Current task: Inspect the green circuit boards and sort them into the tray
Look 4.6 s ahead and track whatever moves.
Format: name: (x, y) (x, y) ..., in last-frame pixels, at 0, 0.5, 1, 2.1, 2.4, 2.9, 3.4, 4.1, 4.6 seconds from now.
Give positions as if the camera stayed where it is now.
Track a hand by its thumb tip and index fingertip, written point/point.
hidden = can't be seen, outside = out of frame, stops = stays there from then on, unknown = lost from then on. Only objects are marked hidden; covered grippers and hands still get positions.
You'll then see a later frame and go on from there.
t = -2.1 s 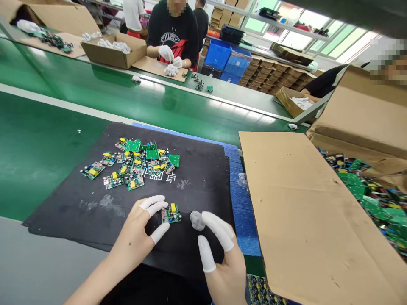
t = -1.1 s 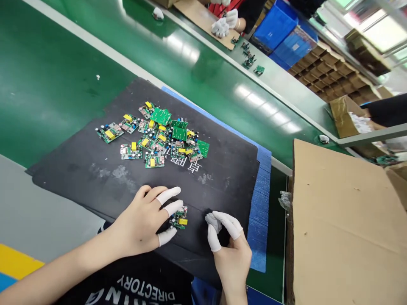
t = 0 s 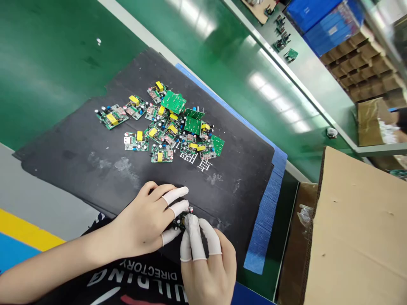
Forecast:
grey putty lump: (189, 222) (188, 221) (213, 229) (190, 226) (210, 232) (212, 236) (222, 226) (224, 223) (220, 223)
right hand: (191, 236)/(183, 228) (194, 236)/(190, 220) (214, 230)/(209, 220) (196, 229)/(193, 221) (208, 231)/(208, 224) (211, 232)/(212, 227) (226, 229)/(224, 213) (217, 228)/(227, 207) (218, 227)/(223, 207)

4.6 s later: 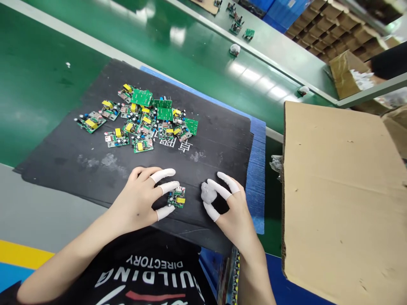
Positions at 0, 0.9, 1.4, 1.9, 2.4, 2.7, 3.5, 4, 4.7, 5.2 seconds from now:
grey putty lump: (209, 192) (206, 201) (205, 208) (188, 197) (180, 200) (194, 198) (186, 201) (182, 205) (201, 195) (196, 198)
right hand: (209, 197)/(208, 178) (201, 201)/(202, 189) (204, 210)/(204, 197) (191, 195)/(188, 189) (182, 199)/(180, 193) (193, 199)/(189, 191) (184, 201)/(180, 195) (184, 203)/(179, 198) (193, 197)/(188, 193) (192, 198)/(188, 192)

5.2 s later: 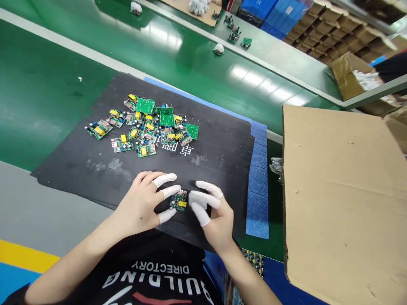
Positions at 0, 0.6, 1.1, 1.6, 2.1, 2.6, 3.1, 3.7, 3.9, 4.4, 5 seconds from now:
grey putty lump: (197, 201) (188, 205) (185, 204) (208, 190) (209, 207) (202, 206) (202, 206) (200, 206) (205, 207) (189, 203) (203, 197)
right hand: (194, 200)/(190, 194) (187, 204)/(183, 198) (185, 204)/(180, 199) (207, 189)/(207, 182) (210, 207)/(206, 194) (205, 208)/(203, 195) (201, 209)/(198, 194) (199, 206)/(196, 200) (199, 208)/(198, 198) (189, 202)/(185, 196) (198, 201)/(195, 194)

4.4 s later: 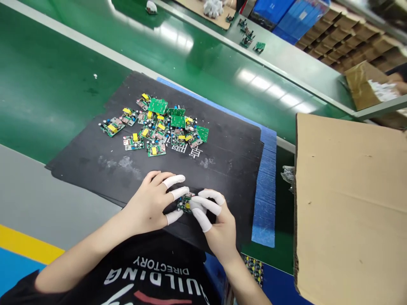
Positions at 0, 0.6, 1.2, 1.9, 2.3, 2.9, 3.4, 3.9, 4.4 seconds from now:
green circuit board with yellow transformer: (186, 202) (188, 200) (186, 201) (185, 201) (186, 201) (186, 209) (200, 224) (204, 227) (156, 151)
grey putty lump: (198, 205) (212, 200) (198, 203) (194, 202) (195, 203) (217, 198) (213, 198) (219, 201) (216, 198)
left hand: (180, 204)/(188, 190) (181, 204)/(188, 189) (181, 203)/(188, 189) (181, 203)/(188, 189) (180, 204)/(188, 190) (181, 212)/(185, 196) (182, 212)/(189, 224) (196, 224)/(199, 212) (154, 155)/(152, 138)
right hand: (198, 204)/(194, 197) (207, 204)/(205, 196) (198, 203)/(194, 196) (198, 203)/(192, 197) (196, 205)/(189, 200) (213, 197)/(210, 189) (207, 206)/(211, 190) (217, 205)/(220, 197) (221, 204)/(219, 193)

